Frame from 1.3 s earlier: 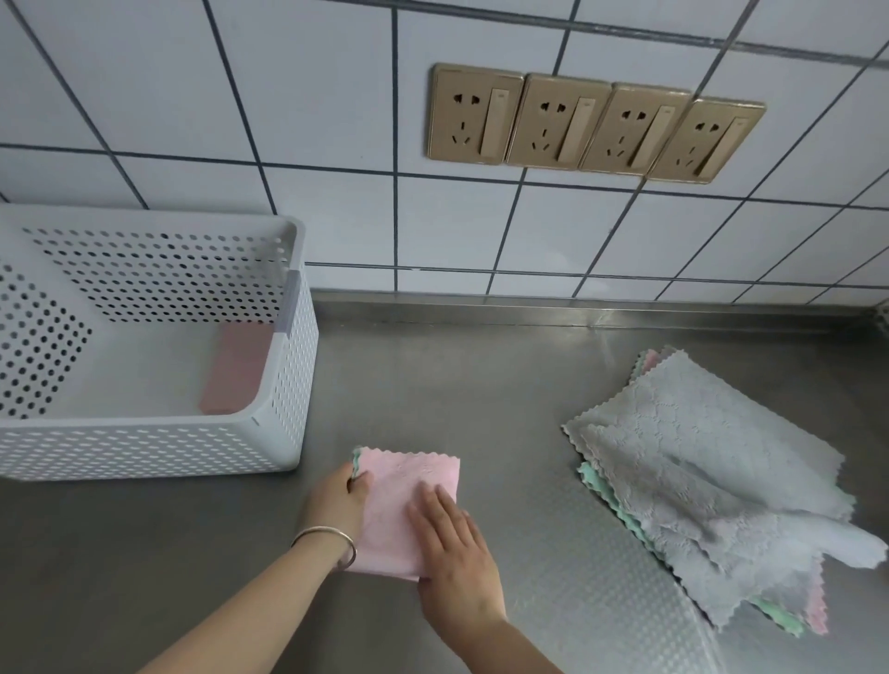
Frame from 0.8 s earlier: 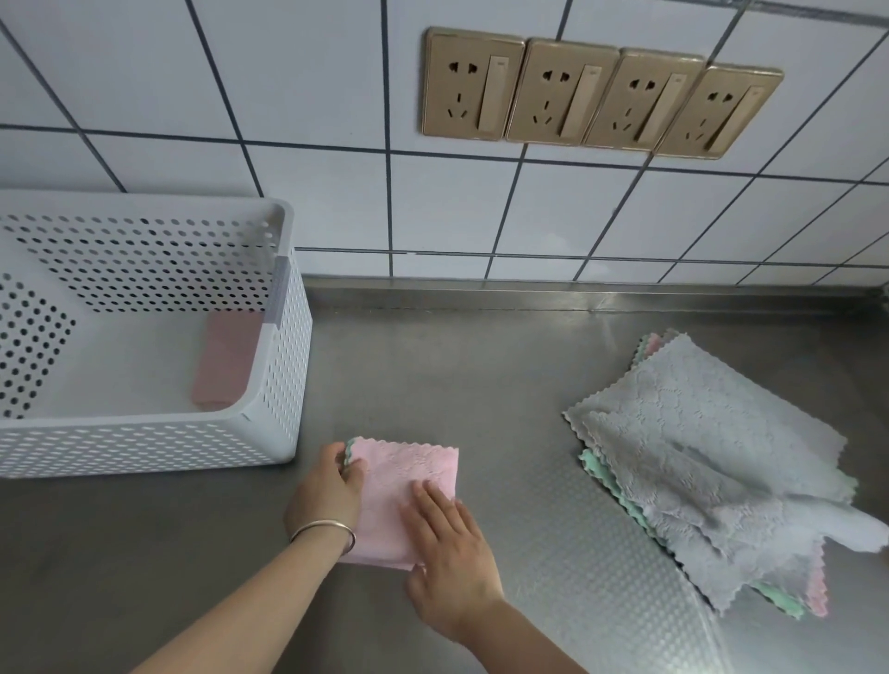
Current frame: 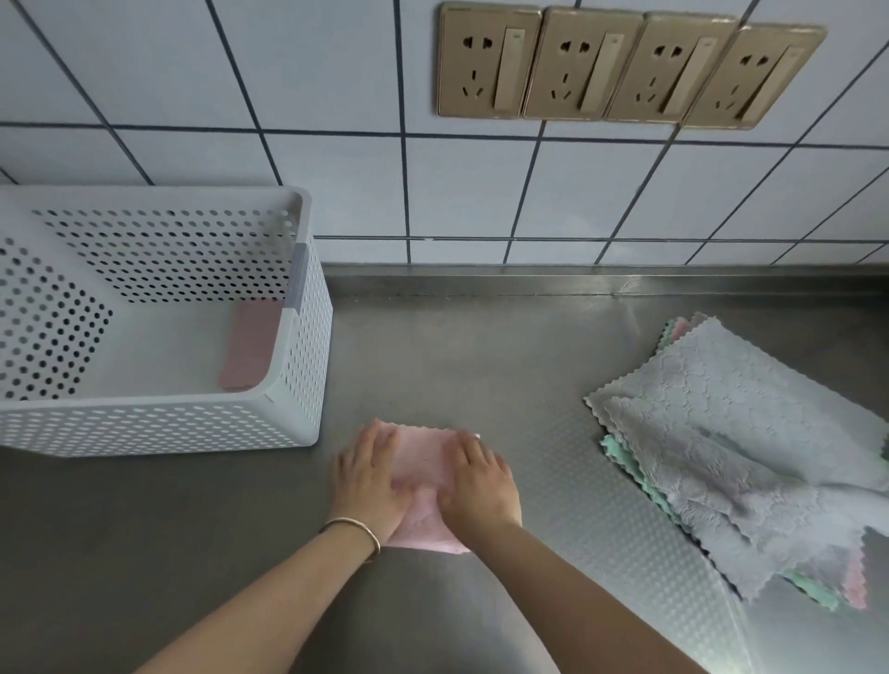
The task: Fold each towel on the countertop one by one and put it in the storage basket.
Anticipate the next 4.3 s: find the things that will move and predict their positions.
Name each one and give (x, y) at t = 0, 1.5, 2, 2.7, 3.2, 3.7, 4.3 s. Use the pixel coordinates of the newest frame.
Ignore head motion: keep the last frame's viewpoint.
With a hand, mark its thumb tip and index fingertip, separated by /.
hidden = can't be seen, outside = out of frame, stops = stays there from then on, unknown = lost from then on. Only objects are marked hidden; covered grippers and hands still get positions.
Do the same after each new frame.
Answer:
light pink towel: (424, 486) (88, 278) (121, 311) (153, 344) stops
grey and purple two-sided towel: (764, 489) (764, 489) (764, 489) (764, 489) (764, 489) (764, 489) (626, 466)
left hand: (413, 475)/(391, 427) (23, 278)/(36, 283) unknown
right hand: (442, 474)/(452, 431) (161, 287)/(171, 307) unknown

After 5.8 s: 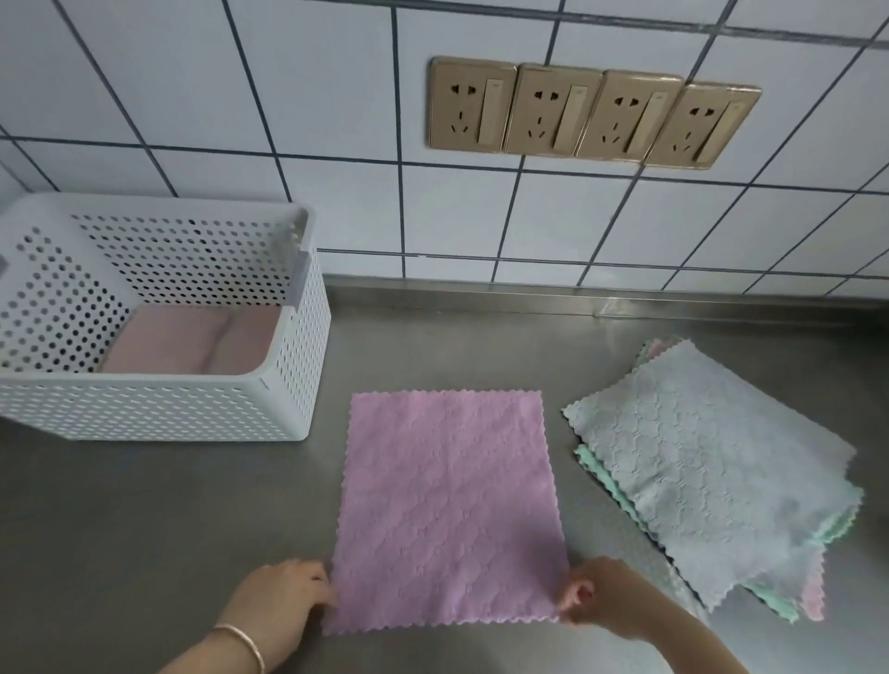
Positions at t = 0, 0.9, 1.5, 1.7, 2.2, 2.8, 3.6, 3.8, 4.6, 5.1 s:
grey and purple two-sided towel: (447, 507) (445, 506) (447, 494) (448, 490) (447, 487) (459, 504) (459, 496) (459, 496) (466, 499) (446, 498)
left hand: (309, 629)/(336, 616) (355, 406)/(343, 404) (385, 561)/(364, 510) (412, 615)/(398, 549) (347, 607)/(380, 569) (353, 477)/(362, 483) (363, 438)/(359, 435) (364, 438)/(353, 448) (461, 551)/(465, 454) (488, 438)/(487, 445)
right hand: (542, 616)/(559, 610) (545, 435)/(553, 428) (518, 589)/(540, 533) (515, 628)/(511, 571) (552, 609)/(523, 583) (559, 502)/(561, 510) (550, 459)/(557, 475) (564, 454)/(577, 469) (563, 528)/(564, 528) (499, 487)/(506, 485)

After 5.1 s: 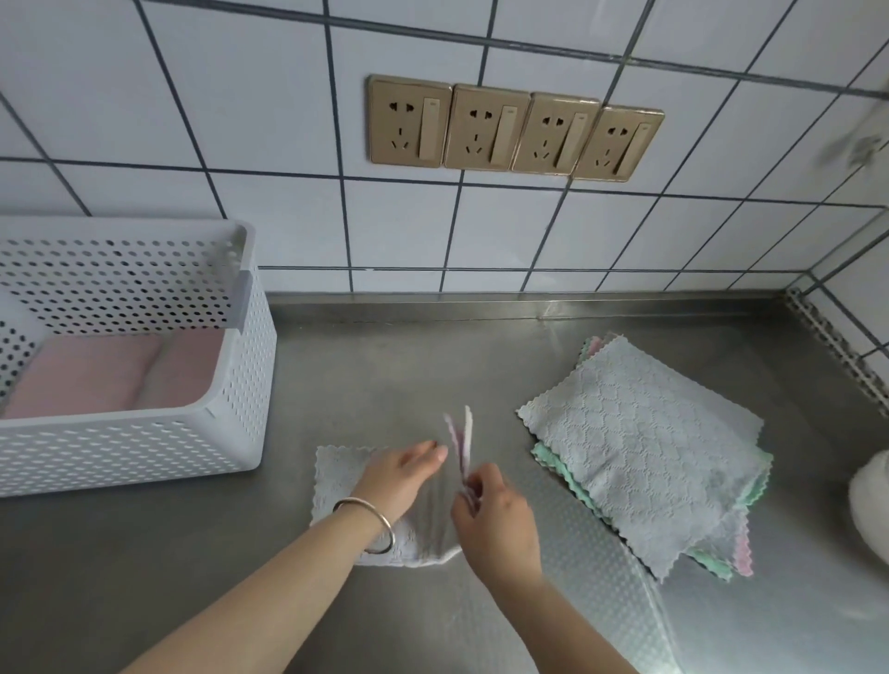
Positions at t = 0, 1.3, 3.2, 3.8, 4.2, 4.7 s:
grey and purple two-sided towel: (410, 511) (373, 502) (20, 296) (83, 358) (108, 383) (68, 374)
left hand: (449, 446)/(448, 454) (360, 508)/(350, 469) outside unknown
right hand: (462, 493)/(470, 490) (384, 514)/(399, 478) (100, 286)/(97, 289) unknown

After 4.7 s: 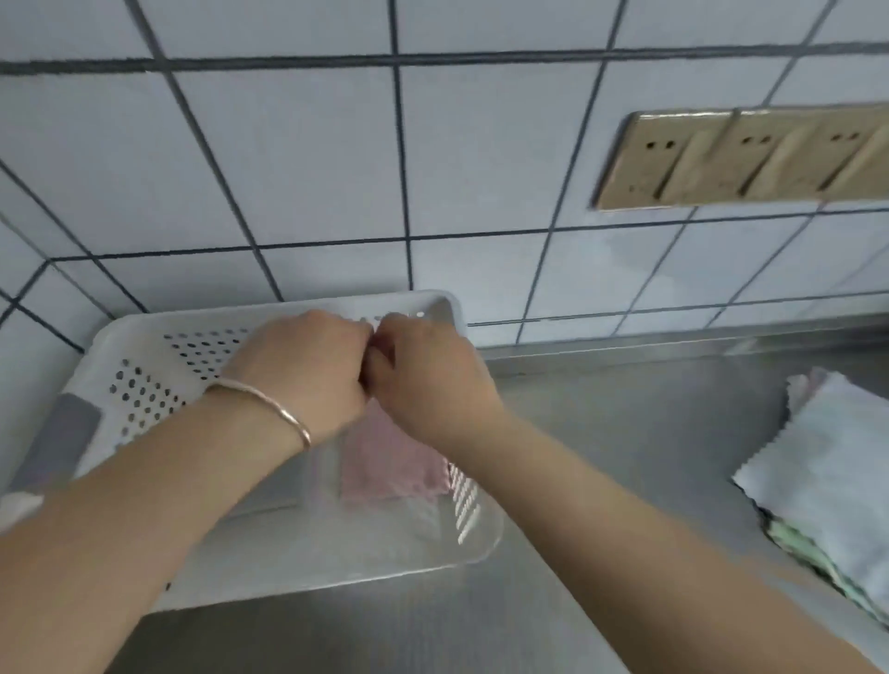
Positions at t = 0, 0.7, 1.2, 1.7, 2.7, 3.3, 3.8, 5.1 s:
grey and purple two-sided towel: (840, 479) (840, 479) (881, 510) (861, 486) (613, 534) (602, 590) (597, 594) (607, 551)
left hand: (362, 359)/(361, 364) (843, 626)/(833, 618) outside (864, 459)/(880, 452) outside (538, 537)/(534, 526) (499, 488)/(498, 494) outside
right hand: (375, 346)/(381, 362) outside outside outside (820, 668)/(806, 666) (752, 525)/(733, 512) (734, 499)/(737, 504) outside

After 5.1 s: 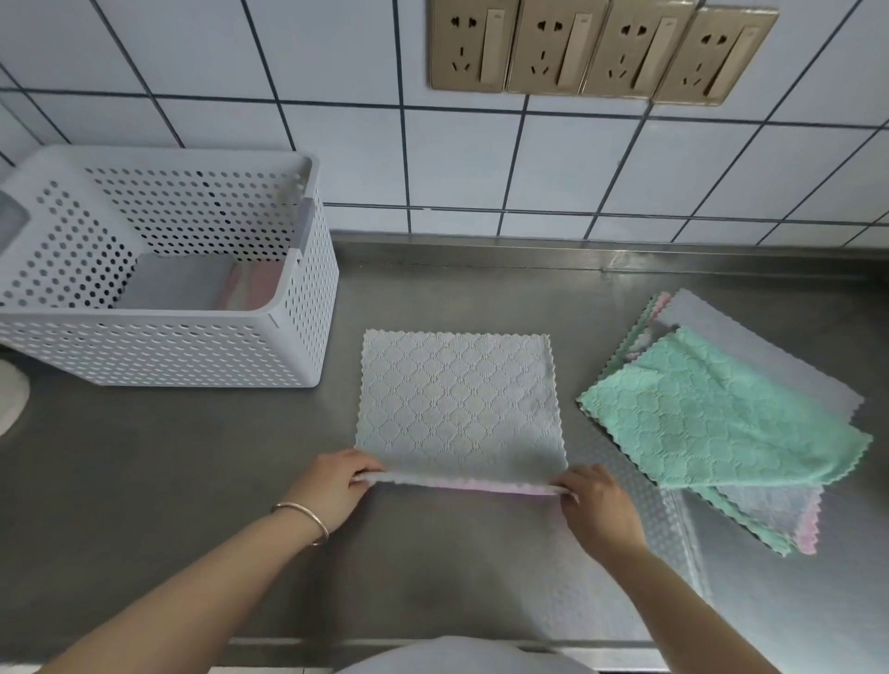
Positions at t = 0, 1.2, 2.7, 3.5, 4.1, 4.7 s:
grey and purple two-sided towel: (461, 414) (473, 427) (468, 426) (420, 410) (417, 418) (419, 417)
left hand: (367, 474)/(381, 473) (390, 387)/(374, 383) (510, 469)/(498, 388) (409, 373)/(412, 391) (376, 391)/(363, 381) (415, 419)/(403, 392)
right hand: (566, 513)/(553, 500) (565, 399)/(568, 415) (556, 465)/(563, 466) (440, 475)/(435, 409) (440, 492)/(430, 423) (427, 427)/(431, 407)

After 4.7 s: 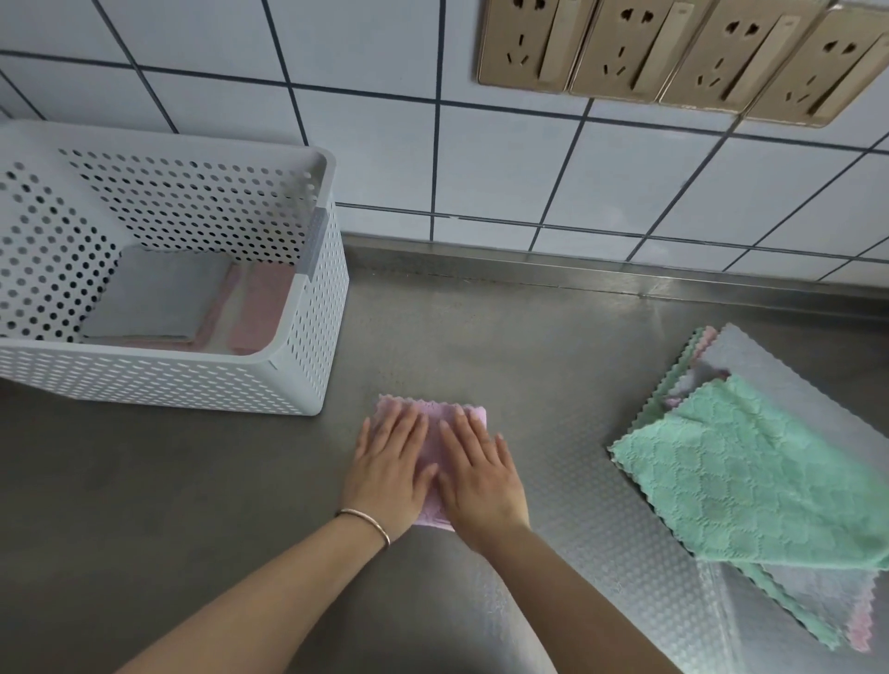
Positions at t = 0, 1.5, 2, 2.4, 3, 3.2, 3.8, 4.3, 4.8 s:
grey and purple two-sided towel: (431, 459) (380, 397) (136, 221) (255, 286) (273, 307) (235, 300) hidden hidden hidden
mint green towel: (743, 479) (743, 479) (743, 479) (743, 479) (743, 479) (743, 479) (743, 479) (774, 478) (844, 488)
left hand: (427, 461)/(413, 424) (288, 375)/(267, 345) (95, 216)/(114, 221) (218, 276)/(234, 281) (247, 288)/(259, 285) (228, 240)/(231, 246) (583, 458)/(571, 466) (648, 427)/(637, 413) (724, 445)/(721, 427)
right hand: (441, 473)/(444, 445) (457, 378)/(456, 385) (244, 213)/(240, 202) (306, 276)/(318, 268) (312, 298)/(327, 297) (250, 230)/(260, 230) (575, 463)/(569, 455) (698, 551)/(675, 531) (732, 444)/(691, 402)

